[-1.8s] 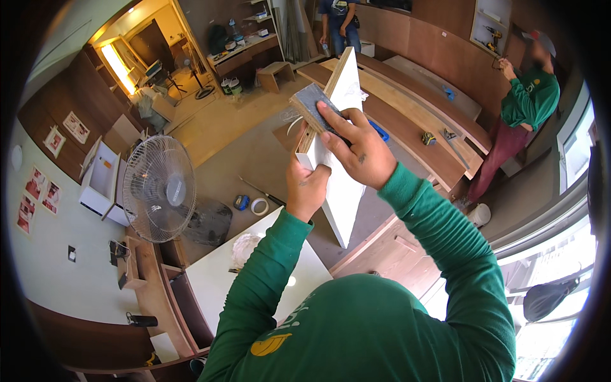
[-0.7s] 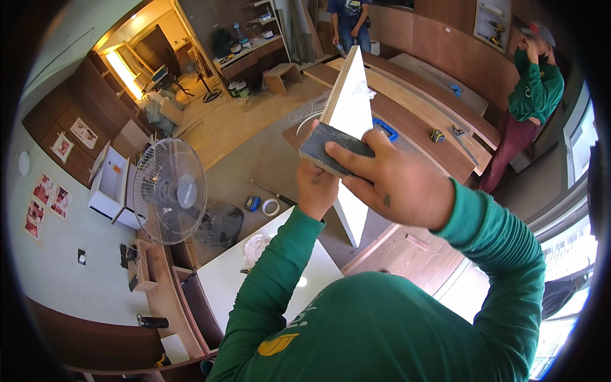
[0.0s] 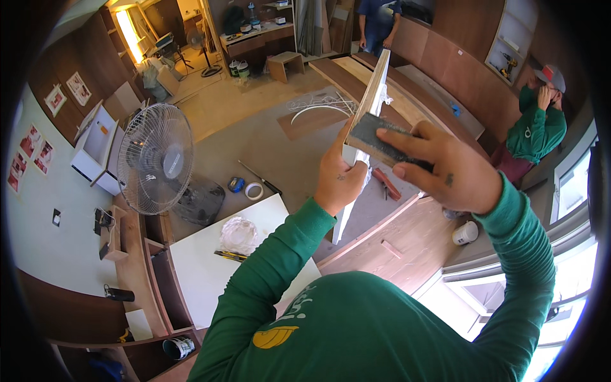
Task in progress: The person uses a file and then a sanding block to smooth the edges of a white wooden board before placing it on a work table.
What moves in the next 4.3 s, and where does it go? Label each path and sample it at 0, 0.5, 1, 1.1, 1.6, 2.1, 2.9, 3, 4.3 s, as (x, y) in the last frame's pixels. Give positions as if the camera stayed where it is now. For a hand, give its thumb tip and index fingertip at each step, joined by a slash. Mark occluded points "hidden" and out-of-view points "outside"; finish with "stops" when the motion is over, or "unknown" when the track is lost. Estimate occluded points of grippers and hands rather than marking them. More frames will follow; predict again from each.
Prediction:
white wooden board: (362, 158) (358, 147) (363, 154) (370, 124) (368, 127) (365, 118) (367, 138) (360, 141) (373, 130)
gray sanding block: (384, 141) (359, 128) (375, 126) (364, 148) (350, 139) (348, 133) (363, 76) (354, 86) (336, 18)
left hand: (358, 161)/(358, 131) (360, 159)/(362, 133) (358, 149)/(345, 110) (358, 152)/(343, 110) (337, 162)/(332, 114) (333, 161)/(325, 113) (344, 159)/(341, 115) (339, 159)/(337, 117) (335, 149)/(339, 128)
right hand: (398, 171)/(382, 133) (377, 151)/(364, 117) (391, 155)/(384, 118) (376, 180)/(371, 139) (350, 163)/(356, 126) (352, 157)/(354, 121) (361, 97)/(356, 80) (354, 105)/(349, 85) (335, 29)/(342, 8)

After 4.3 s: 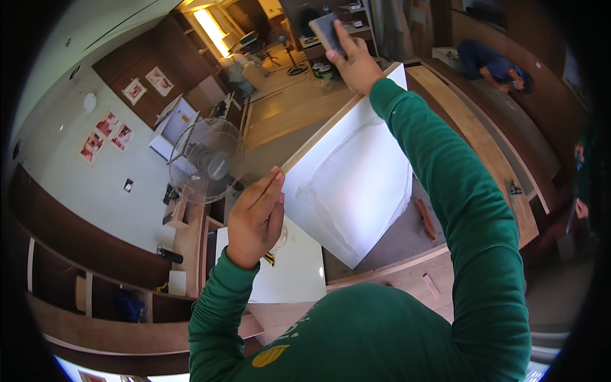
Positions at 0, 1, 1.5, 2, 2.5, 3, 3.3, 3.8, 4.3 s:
white wooden board: (351, 172) (360, 179) (349, 180) (347, 184) (358, 178) (351, 172) (341, 178) (337, 182) (333, 172)
gray sanding block: (329, 35) (319, 59) (318, 60) (319, 60) (318, 58) (399, 81) (349, 151) (386, 86) (397, 76)
left hand: (278, 195)/(281, 175) (339, 172)/(326, 133) (261, 214)/(252, 197) (266, 189)/(273, 179) (312, 151)/(300, 160) (283, 190)/(285, 155) (316, 204)/(303, 159) (321, 213)/(321, 158) (320, 213)/(319, 158)
right hand: (328, 50)/(337, 22) (323, 71)/(320, 48) (320, 71)/(320, 49) (322, 72)/(320, 49) (321, 74)/(319, 51) (398, 78)/(404, 52) (351, 177)/(357, 138) (385, 104)/(388, 79) (397, 89)/(406, 69)

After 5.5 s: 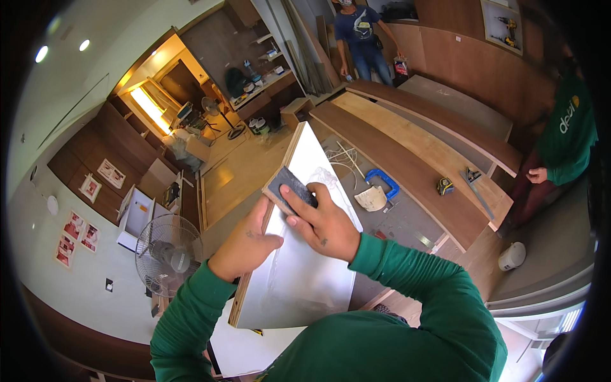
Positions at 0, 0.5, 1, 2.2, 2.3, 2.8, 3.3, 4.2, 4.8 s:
white wooden board: (302, 248) (309, 235) (309, 227) (292, 248) (296, 245) (295, 241) (297, 235) (275, 257) (256, 257)
gray sanding block: (289, 192) (301, 165) (299, 152) (295, 178) (297, 178) (295, 133) (299, 119) (294, 148) (259, 238)
left hand: (282, 239)/(275, 187) (288, 249)/(277, 195) (288, 246)/(280, 196) (282, 244)/(285, 192) (285, 243)/(287, 193) (288, 238)/(292, 186) (286, 239)/(291, 189) (269, 312)/(246, 273) (262, 310)/(243, 268)
right hand: (292, 218)/(284, 186) (304, 182)/(295, 155) (306, 170)/(293, 148) (305, 199)/(292, 172) (305, 195)/(291, 171) (303, 147)/(298, 128) (310, 130)/(298, 120) (299, 164)/(298, 142) (267, 254)/(257, 221)

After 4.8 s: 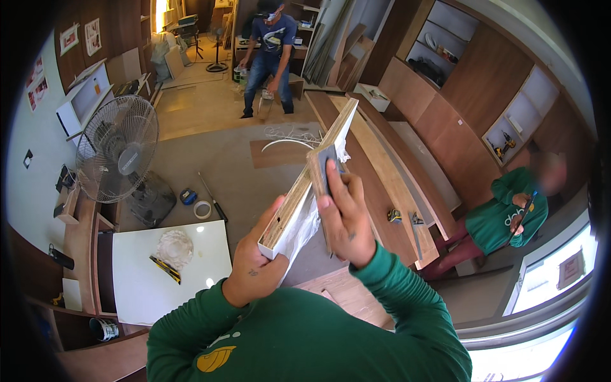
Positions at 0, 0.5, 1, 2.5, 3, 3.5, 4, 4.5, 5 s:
white wooden board: (305, 191) (302, 184) (299, 183) (302, 200) (309, 182) (307, 166) (310, 162) (311, 170) (310, 171)
gray sanding block: (325, 174) (320, 178) (318, 168) (311, 173) (296, 194) (300, 194) (314, 180) (331, 136) (326, 145)
left hand: (278, 254)/(280, 198) (274, 250)/(279, 196) (282, 252)/(281, 196) (297, 245)/(294, 187) (296, 234)/(299, 189) (293, 240)/(294, 182) (294, 241)/(292, 183) (292, 249)/(295, 187) (287, 249)/(290, 188)
right hand: (322, 193)/(334, 158) (318, 206)/(325, 170) (325, 200)/(325, 164) (311, 207)/(321, 167) (304, 225)/(302, 184) (308, 225)/(302, 187) (324, 206)/(311, 166) (344, 157)/(342, 134) (340, 170)/(330, 136)

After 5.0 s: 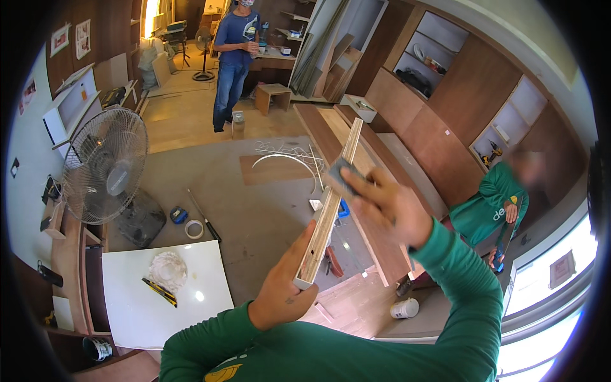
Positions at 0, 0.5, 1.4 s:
white wooden board: (329, 205) (332, 218) (319, 227)
gray sanding block: (345, 179) (367, 193) (306, 276)
left hand: (305, 282)/(310, 224) (308, 275)/(296, 227) (278, 280)/(264, 235)
right hand: (358, 203)/(348, 169) (360, 184)/(362, 177) (304, 285)/(308, 268)

